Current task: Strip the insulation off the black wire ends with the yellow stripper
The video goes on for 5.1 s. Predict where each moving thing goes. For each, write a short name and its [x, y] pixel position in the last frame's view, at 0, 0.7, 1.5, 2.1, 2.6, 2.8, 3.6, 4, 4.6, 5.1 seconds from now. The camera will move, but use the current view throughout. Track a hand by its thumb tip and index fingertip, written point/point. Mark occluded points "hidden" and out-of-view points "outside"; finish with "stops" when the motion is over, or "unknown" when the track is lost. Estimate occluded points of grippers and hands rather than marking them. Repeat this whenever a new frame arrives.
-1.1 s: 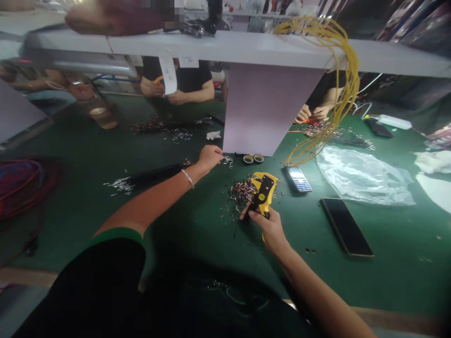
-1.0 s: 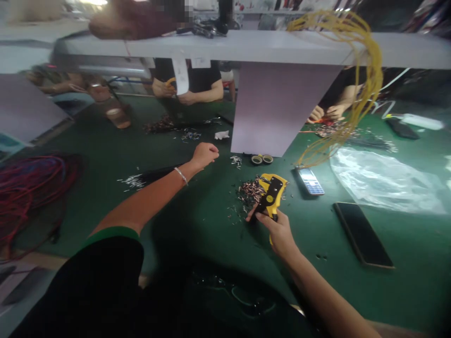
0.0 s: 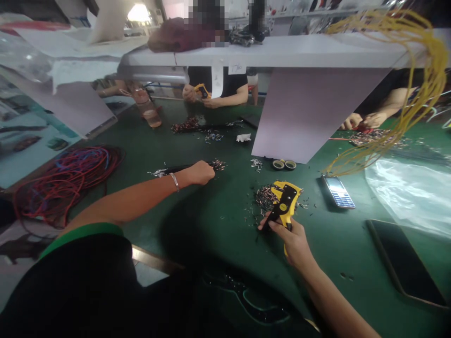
yellow and black wire stripper: [283, 207] [284, 206] [288, 205] [296, 200] [285, 200] [280, 196] [271, 201] [288, 216] [267, 196] [247, 194]
thin black wire: hidden hidden hidden hidden hidden hidden hidden outside outside [377, 212]
left hand: [204, 179]/[206, 181] [201, 141]/[202, 141] [273, 189]/[275, 185] [284, 250]/[283, 204] [298, 227]/[296, 207] [288, 223]/[290, 206] [261, 234]/[281, 209] [277, 255]/[302, 233] [257, 237]/[283, 217] [228, 233]/[254, 221]
right hand: [268, 220]/[267, 217] [269, 223]/[265, 216] [274, 229]/[267, 214] [286, 217]/[287, 221] [276, 221]/[276, 204] [270, 222]/[274, 197] [383, 215]/[359, 207] outside/[417, 231] [395, 212]/[369, 222] [319, 203]/[303, 211]

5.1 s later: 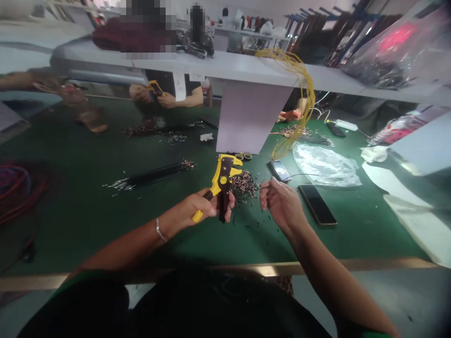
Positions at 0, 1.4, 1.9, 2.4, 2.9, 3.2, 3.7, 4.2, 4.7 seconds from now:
yellow and black wire stripper: [223, 182] [229, 184] [230, 188] [231, 187] [233, 188] [233, 189] [236, 189] [232, 191] [229, 192]
thin black wire: [299, 175] [327, 193] [319, 187] [309, 211] [299, 218] [294, 219] [290, 222] [289, 226] [287, 227]
left hand: [213, 217]/[231, 202] [227, 212]/[242, 191] [226, 213]/[244, 192] [230, 209]/[243, 191] [232, 214]/[245, 193] [233, 215]/[242, 198] [239, 213]/[243, 204] [241, 208]/[241, 203] [238, 208]/[236, 207]
right hand: [271, 178]/[262, 186] [278, 179]/[274, 176] [275, 178]/[272, 178] [272, 191]/[268, 191] [262, 195]/[257, 193] [260, 197]/[256, 194] [259, 199]/[253, 196] [257, 202]/[252, 199] [258, 200]/[253, 201]

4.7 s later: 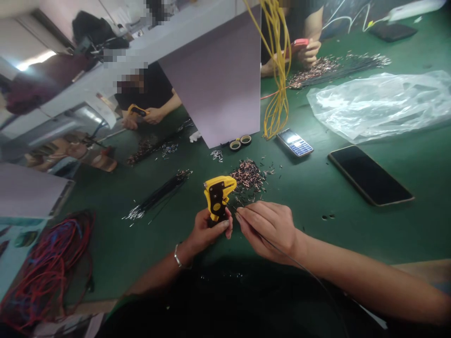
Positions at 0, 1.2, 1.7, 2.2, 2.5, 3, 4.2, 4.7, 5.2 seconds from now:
yellow and black wire stripper: [217, 205] [216, 206] [218, 210] [217, 211] [217, 212] [214, 205] [199, 189] [208, 195] [213, 194]
thin black wire: [288, 256] [309, 169] [294, 168] [290, 168] [287, 168] [288, 170] [287, 171] [279, 181] [299, 170]
left hand: [230, 223]/[230, 220] [226, 237]/[233, 217] [226, 246]/[235, 224] [230, 240]/[230, 228] [230, 238]/[229, 230] [226, 231]/[226, 223] [217, 210]/[216, 196] [227, 215]/[224, 205] [227, 214]/[226, 201]
right hand: [240, 219]/[235, 221] [255, 178]/[256, 184] [251, 179]/[254, 187] [249, 181]/[253, 188] [250, 180]/[254, 187] [250, 178]/[252, 187] [242, 194]/[248, 200] [237, 204]/[245, 215] [248, 183]/[253, 192]

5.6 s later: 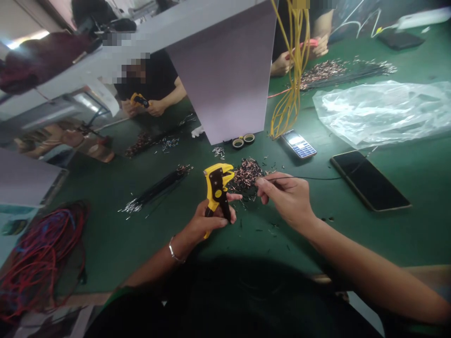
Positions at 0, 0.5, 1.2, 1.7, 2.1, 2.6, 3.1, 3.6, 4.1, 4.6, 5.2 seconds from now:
yellow and black wire stripper: [218, 193] [222, 202] [221, 203] [221, 204] [218, 201] [220, 202] [222, 206] [222, 209] [222, 212] [213, 201] [208, 189]
thin black wire: [314, 178] [310, 215] [304, 235] [300, 240] [293, 244] [305, 185] [296, 182] [290, 183] [282, 182] [282, 178] [277, 192]
left hand: [229, 224]/[234, 199] [234, 231]/[239, 211] [236, 223]/[233, 218] [234, 219]/[229, 219] [233, 219]/[230, 212] [227, 235]/[237, 216] [227, 241]/[237, 221] [232, 239]/[237, 226] [232, 237]/[233, 229] [228, 229]/[231, 218] [227, 213]/[224, 199]
right hand: [256, 179]/[259, 190] [248, 197]/[243, 206] [242, 204]/[237, 211] [241, 206]/[237, 212] [241, 206]/[237, 213] [255, 181]/[258, 188] [254, 181]/[257, 190] [250, 184]/[256, 194] [251, 186]/[261, 196] [253, 181]/[260, 190] [235, 209]/[243, 212]

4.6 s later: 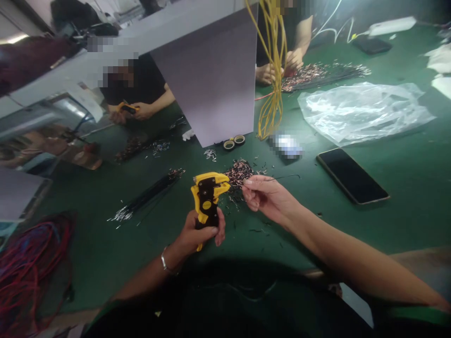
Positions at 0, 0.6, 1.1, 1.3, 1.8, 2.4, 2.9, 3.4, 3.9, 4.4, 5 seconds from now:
yellow and black wire stripper: [206, 205] [201, 192] [202, 193] [205, 193] [212, 197] [220, 203] [218, 206] [219, 208] [214, 204] [216, 205] [218, 205]
thin black wire: [272, 178] [268, 193] [269, 182] [273, 182] [288, 188] [281, 230] [277, 238] [276, 238] [273, 232] [288, 188] [283, 191]
left hand: [222, 232]/[225, 220] [221, 215]/[218, 201] [221, 215]/[218, 199] [221, 217]/[221, 197] [221, 231]/[230, 202] [221, 248]/[235, 222] [230, 235]/[228, 227] [231, 230]/[229, 221] [228, 222]/[225, 218] [223, 236]/[232, 220] [222, 241]/[233, 224]
right hand: [245, 183]/[252, 191] [228, 211]/[236, 214] [235, 195]/[242, 201] [238, 191]/[245, 197] [243, 186]/[246, 192] [237, 203]/[235, 208] [235, 208]/[236, 220] [235, 210]/[234, 217] [237, 207]/[233, 215] [244, 186]/[249, 193] [241, 187]/[247, 196]

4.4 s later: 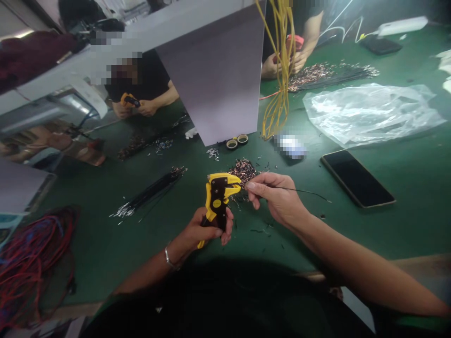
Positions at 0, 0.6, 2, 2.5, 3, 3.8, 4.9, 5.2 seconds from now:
yellow and black wire stripper: [216, 204] [218, 204] [211, 201] [211, 203] [220, 201] [213, 200] [209, 201] [204, 194]
thin black wire: [289, 189] [284, 191] [275, 179] [269, 179] [275, 177] [269, 177] [268, 176] [274, 173]
left hand: [223, 235]/[232, 219] [222, 240]/[233, 223] [222, 225]/[224, 220] [223, 227]/[221, 223] [227, 227]/[233, 216] [225, 227]/[230, 216] [222, 225]/[219, 221] [217, 219]/[215, 214]
right hand: [245, 185]/[250, 193] [242, 187]/[248, 195] [245, 180]/[248, 187] [245, 180]/[248, 187] [246, 177]/[249, 184] [245, 179]/[249, 186] [247, 177]/[250, 185] [250, 174]/[254, 181]

